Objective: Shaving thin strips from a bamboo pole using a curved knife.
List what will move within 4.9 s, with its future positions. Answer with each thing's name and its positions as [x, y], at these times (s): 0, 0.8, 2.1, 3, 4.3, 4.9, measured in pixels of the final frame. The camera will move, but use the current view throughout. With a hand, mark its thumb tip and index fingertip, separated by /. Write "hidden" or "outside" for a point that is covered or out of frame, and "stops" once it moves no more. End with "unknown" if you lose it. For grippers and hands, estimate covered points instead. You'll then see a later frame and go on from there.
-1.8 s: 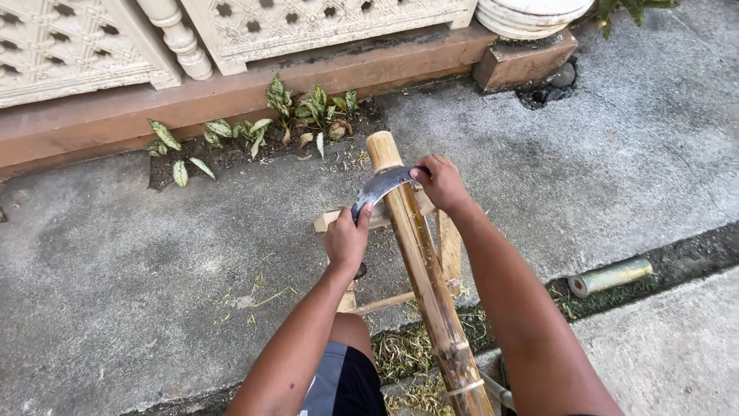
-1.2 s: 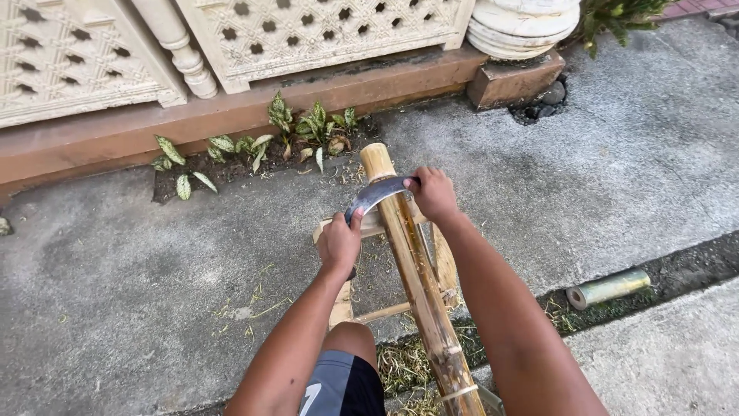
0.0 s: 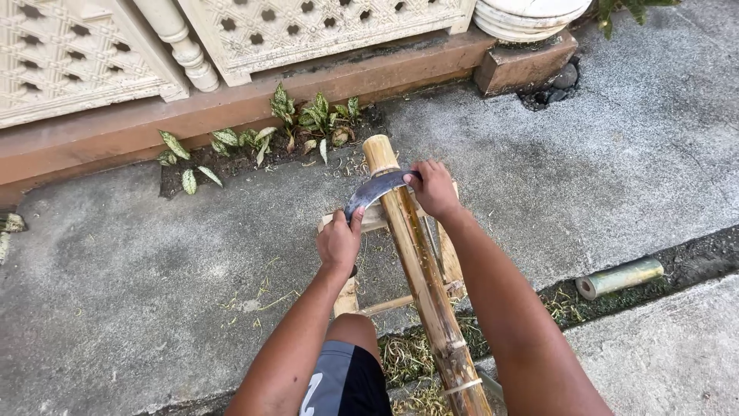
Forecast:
curved steel knife: [374, 188] [392, 234] [418, 354] [353, 204] [360, 231] [362, 231]
left hand: [360, 209]/[346, 223] [376, 255]/[361, 268] [399, 379]/[381, 390] [344, 228]/[339, 247] [350, 255]/[341, 271] [350, 255]/[343, 270]
right hand: [405, 176]/[414, 172] [424, 222]/[433, 217] [457, 348]/[464, 339] [379, 182]/[386, 176] [389, 213]/[396, 204] [391, 212]/[397, 205]

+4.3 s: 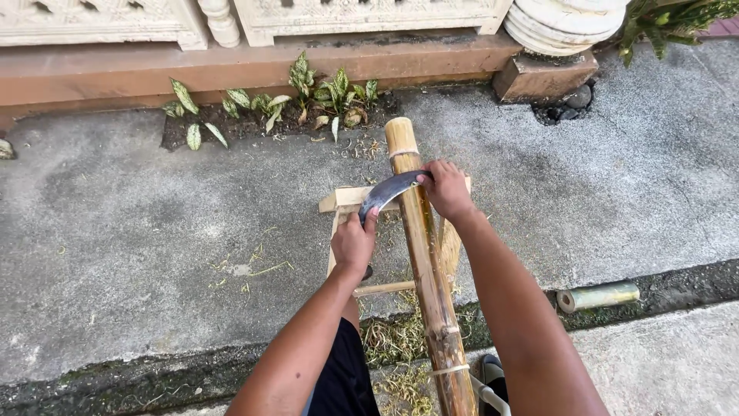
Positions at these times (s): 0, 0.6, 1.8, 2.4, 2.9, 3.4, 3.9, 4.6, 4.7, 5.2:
curved steel knife: [387, 190] [390, 189] [388, 201] [391, 224] [392, 274] [400, 328] [405, 344] [406, 349] [406, 349] [404, 291]
thin bamboo strip: hidden hidden [421, 190] [421, 210] [461, 250] [463, 353] [471, 369] [481, 367] [476, 365] [476, 307]
left hand: [375, 209]/[362, 224] [376, 209]/[364, 224] [380, 219]/[366, 235] [379, 243]/[365, 258] [379, 296]/[363, 307] [385, 352]/[367, 364] [390, 369]/[371, 379] [387, 373]/[367, 384] [388, 372]/[369, 382] [384, 311]/[373, 317]
right hand: [418, 176]/[425, 170] [420, 176]/[426, 171] [425, 188]/[431, 181] [426, 209]/[434, 205] [430, 263]/[437, 258] [441, 320]/[448, 313] [447, 338]/[454, 331] [449, 343]/[456, 335] [449, 344]/[456, 337] [442, 286]/[450, 284]

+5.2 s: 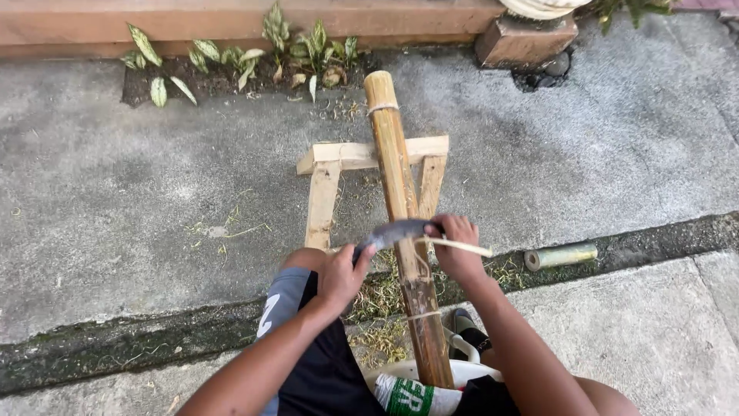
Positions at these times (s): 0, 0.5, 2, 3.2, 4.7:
curved steel knife: [391, 232] [370, 124] [376, 152] [397, 276] [388, 121]
thin bamboo strip: [457, 245] [428, 110] [435, 148] [462, 275] [434, 133]
left hand: [373, 250]/[361, 258] [360, 146]/[351, 163] [365, 171]/[355, 186] [384, 302]/[368, 314] [380, 128]/[361, 140]
right hand: [427, 227]/[433, 226] [397, 105]/[405, 100] [406, 137]/[414, 134] [434, 269]/[439, 260] [411, 124]/[421, 123]

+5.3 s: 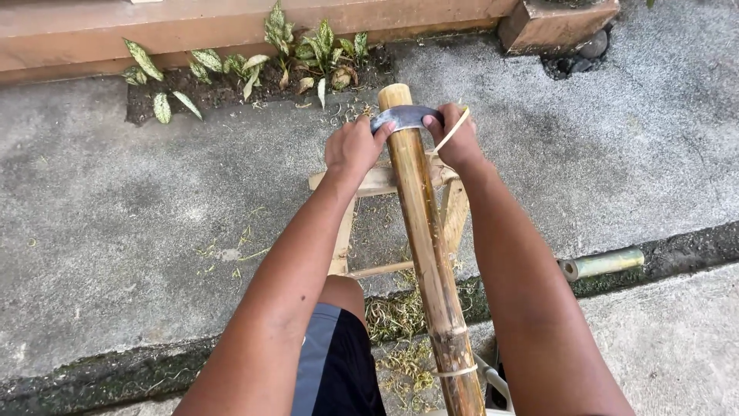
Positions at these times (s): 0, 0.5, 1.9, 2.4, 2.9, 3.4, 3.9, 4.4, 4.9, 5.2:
curved steel knife: [400, 117] [401, 117] [409, 176] [418, 238] [433, 309] [441, 329] [417, 250] [394, 129] [393, 136] [395, 164]
thin bamboo strip: [453, 131] [453, 130] [462, 186] [471, 252] [487, 322] [502, 346] [479, 266] [448, 133] [452, 142] [453, 174]
left hand: [394, 127]/[368, 140] [396, 126]/[372, 140] [401, 186]/[377, 188] [410, 254]/[383, 258] [426, 328]/[398, 328] [432, 350]/[405, 353] [408, 265]/[382, 271] [381, 137]/[361, 150] [380, 150]/[360, 162] [383, 178]/[362, 188]
right hand: [425, 119]/[438, 115] [427, 119]/[439, 116] [436, 174]/[447, 167] [446, 238]/[458, 232] [460, 308]/[472, 300] [470, 330]/[482, 321] [447, 253]/[459, 248] [418, 128]/[431, 121] [419, 135]/[432, 129] [421, 163]/[434, 156]

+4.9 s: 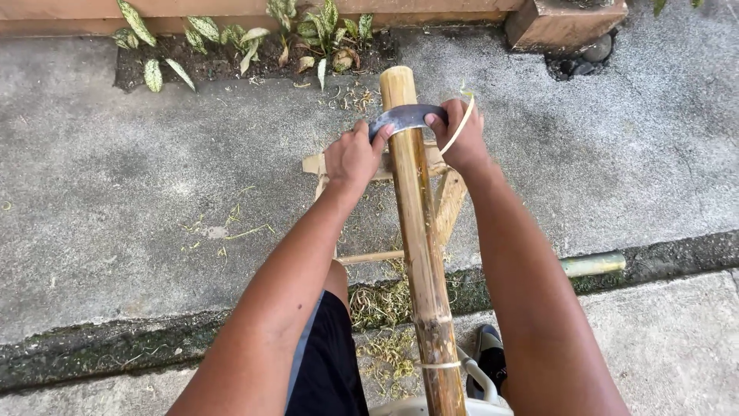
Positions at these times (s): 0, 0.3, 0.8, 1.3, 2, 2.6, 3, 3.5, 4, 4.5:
curved steel knife: [402, 117] [402, 145] [404, 187] [411, 245] [419, 317] [418, 304] [420, 303] [413, 283] [416, 307] [391, 158]
thin bamboo strip: [460, 127] [459, 159] [457, 206] [464, 263] [473, 339] [474, 330] [475, 326] [471, 308] [477, 333] [447, 172]
left hand: [389, 129]/[366, 142] [390, 158]/[367, 168] [392, 201]/[368, 212] [399, 259]/[372, 261] [405, 335]/[378, 335] [404, 319]/[379, 313] [406, 321]/[379, 317] [402, 298]/[377, 295] [402, 322]/[378, 320] [378, 171]/[358, 181]
right hand: [428, 118]/[441, 113] [428, 146]/[441, 140] [430, 190]/[443, 184] [438, 246]/[451, 242] [445, 321]/[457, 313] [445, 308]/[458, 298] [445, 306]/[458, 298] [443, 289]/[455, 283] [444, 310]/[456, 302] [417, 159]/[432, 152]

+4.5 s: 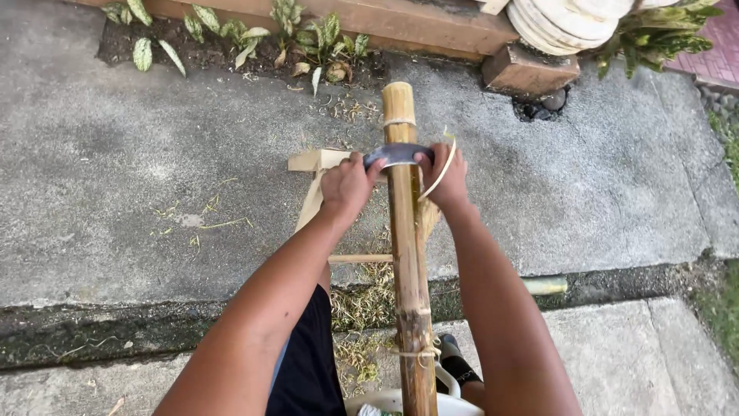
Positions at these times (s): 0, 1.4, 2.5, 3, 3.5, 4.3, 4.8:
curved steel knife: [394, 154] [396, 226] [413, 154] [417, 108] [419, 110] [416, 143] [416, 195]
thin bamboo strip: [442, 172] [447, 247] [451, 183] [449, 143] [455, 143] [457, 170] [455, 223]
left hand: [383, 163]/[360, 172] [384, 239]/[358, 243] [404, 160]/[375, 158] [413, 114]/[385, 113] [415, 117]/[384, 121] [408, 150]/[380, 153] [406, 205]/[377, 204]
right hand: [418, 158]/[430, 153] [419, 230]/[431, 227] [434, 164]/[444, 165] [435, 122]/[445, 124] [438, 122]/[447, 124] [438, 151]/[447, 150] [436, 204]/[445, 201]

